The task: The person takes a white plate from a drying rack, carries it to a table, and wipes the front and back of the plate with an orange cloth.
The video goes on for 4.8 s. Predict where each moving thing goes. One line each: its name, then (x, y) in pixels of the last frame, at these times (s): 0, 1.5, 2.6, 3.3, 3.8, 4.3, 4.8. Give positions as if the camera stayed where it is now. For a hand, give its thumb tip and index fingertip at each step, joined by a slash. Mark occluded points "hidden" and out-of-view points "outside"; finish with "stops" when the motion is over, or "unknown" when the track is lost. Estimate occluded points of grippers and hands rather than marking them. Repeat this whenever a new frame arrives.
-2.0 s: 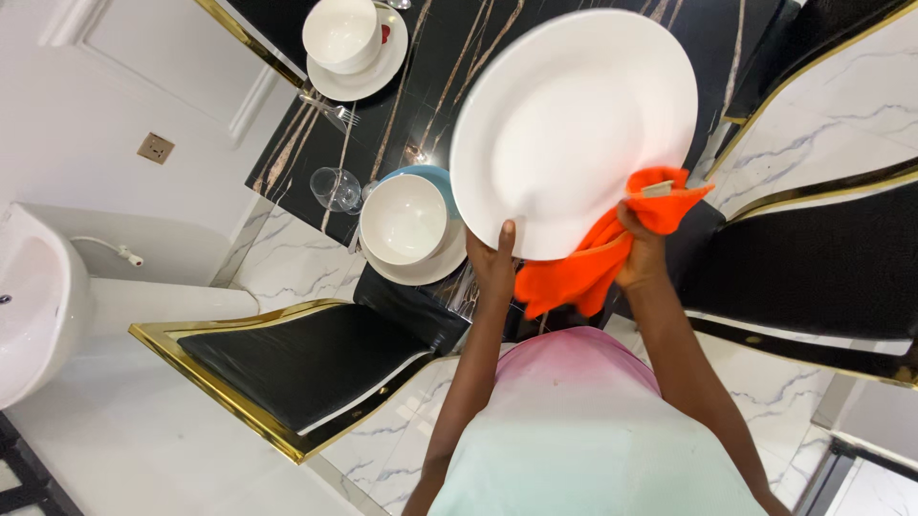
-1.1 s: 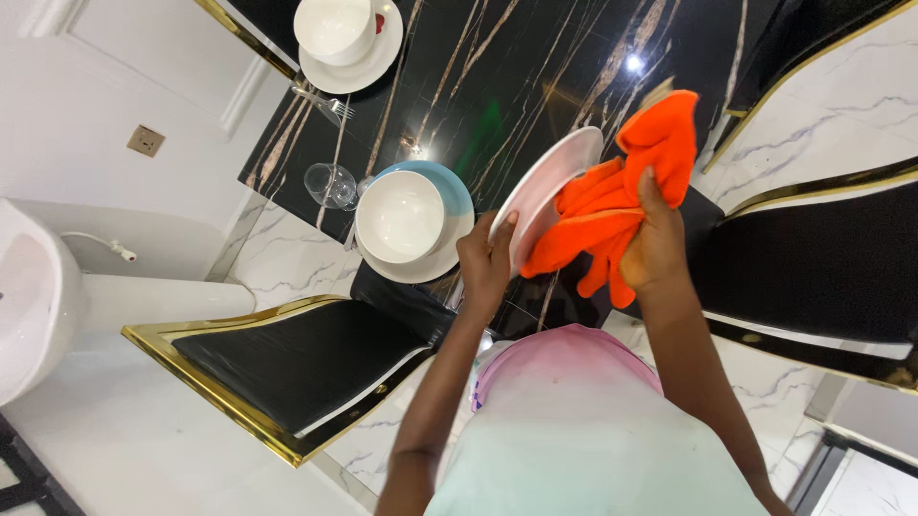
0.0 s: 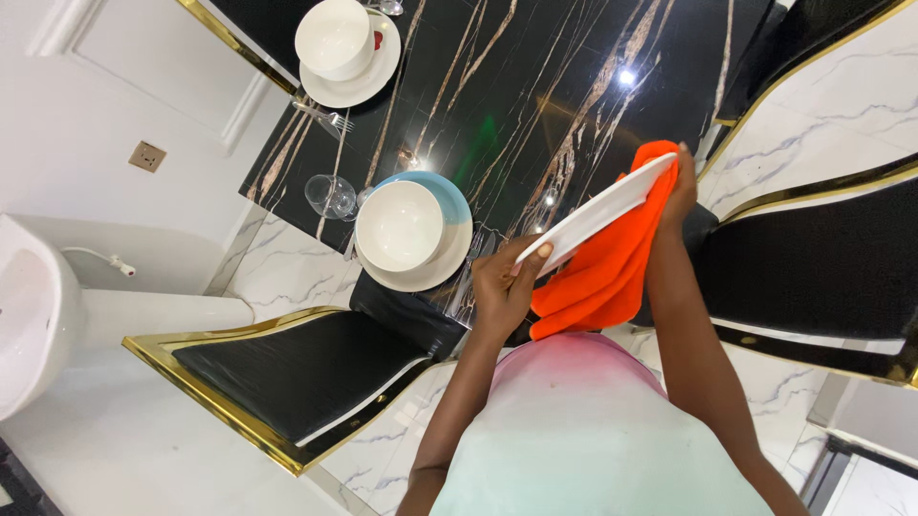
large white plate: (598, 214) (590, 244) (550, 212) (565, 204) (570, 188) (554, 186) (515, 173)
orange cloth: (610, 258) (619, 265) (585, 255) (569, 305) (578, 292) (580, 301) (590, 243)
left hand: (545, 250)/(543, 236) (565, 270)/(562, 272) (539, 232)/(537, 258) (572, 247)/(578, 219) (586, 250)/(561, 204) (458, 212)/(483, 196) (455, 216)/(463, 207)
right hand: (678, 155)/(657, 162) (682, 148)/(658, 165) (610, 160)/(610, 136) (603, 207)/(567, 207) (626, 211)/(606, 199) (636, 213)/(615, 189) (569, 225)/(575, 198)

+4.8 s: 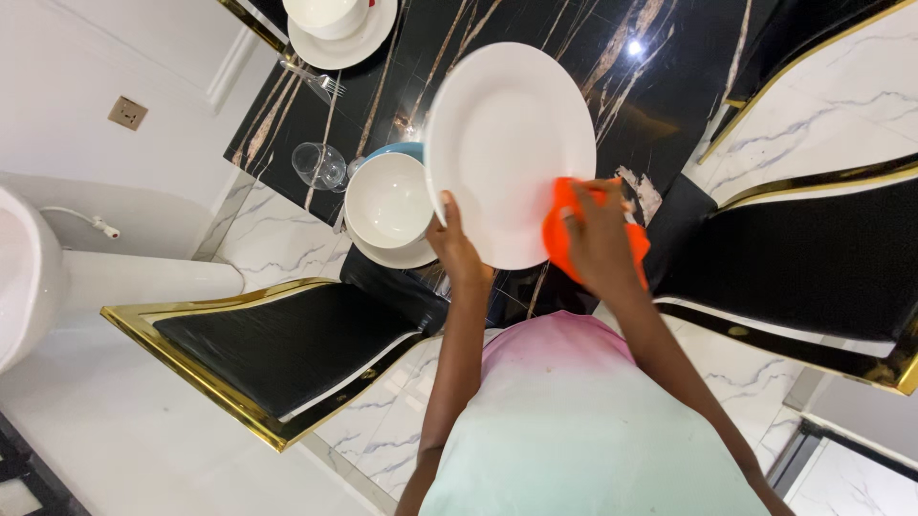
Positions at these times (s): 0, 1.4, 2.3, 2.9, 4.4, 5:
large white plate: (511, 155) (554, 183) (515, 253) (491, 235) (622, 140) (621, 143)
orange cloth: (585, 232) (555, 253) (577, 205) (573, 263) (548, 275) (548, 275)
left hand: (446, 198)/(456, 189) (508, 247)/(502, 207) (499, 256)/(502, 229) (453, 229)/(458, 221) (565, 101)/(565, 106) (561, 104)/(563, 102)
right hand: (565, 213)/(572, 184) (578, 196)/(584, 186) (576, 218)/(563, 189) (550, 255)/(552, 246) (725, 125)/(694, 126) (703, 122)/(696, 129)

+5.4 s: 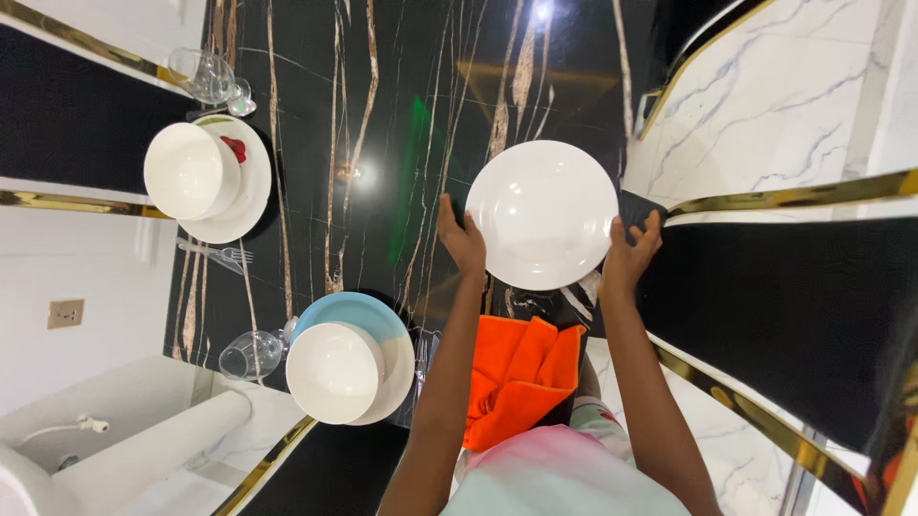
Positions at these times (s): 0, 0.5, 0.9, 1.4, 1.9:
left hand: (467, 212)/(444, 194) (514, 313)/(491, 291) (530, 385)/(527, 346) outside outside
right hand: (615, 223)/(654, 212) (631, 323)/(631, 303) (697, 445)/(679, 411) outside outside

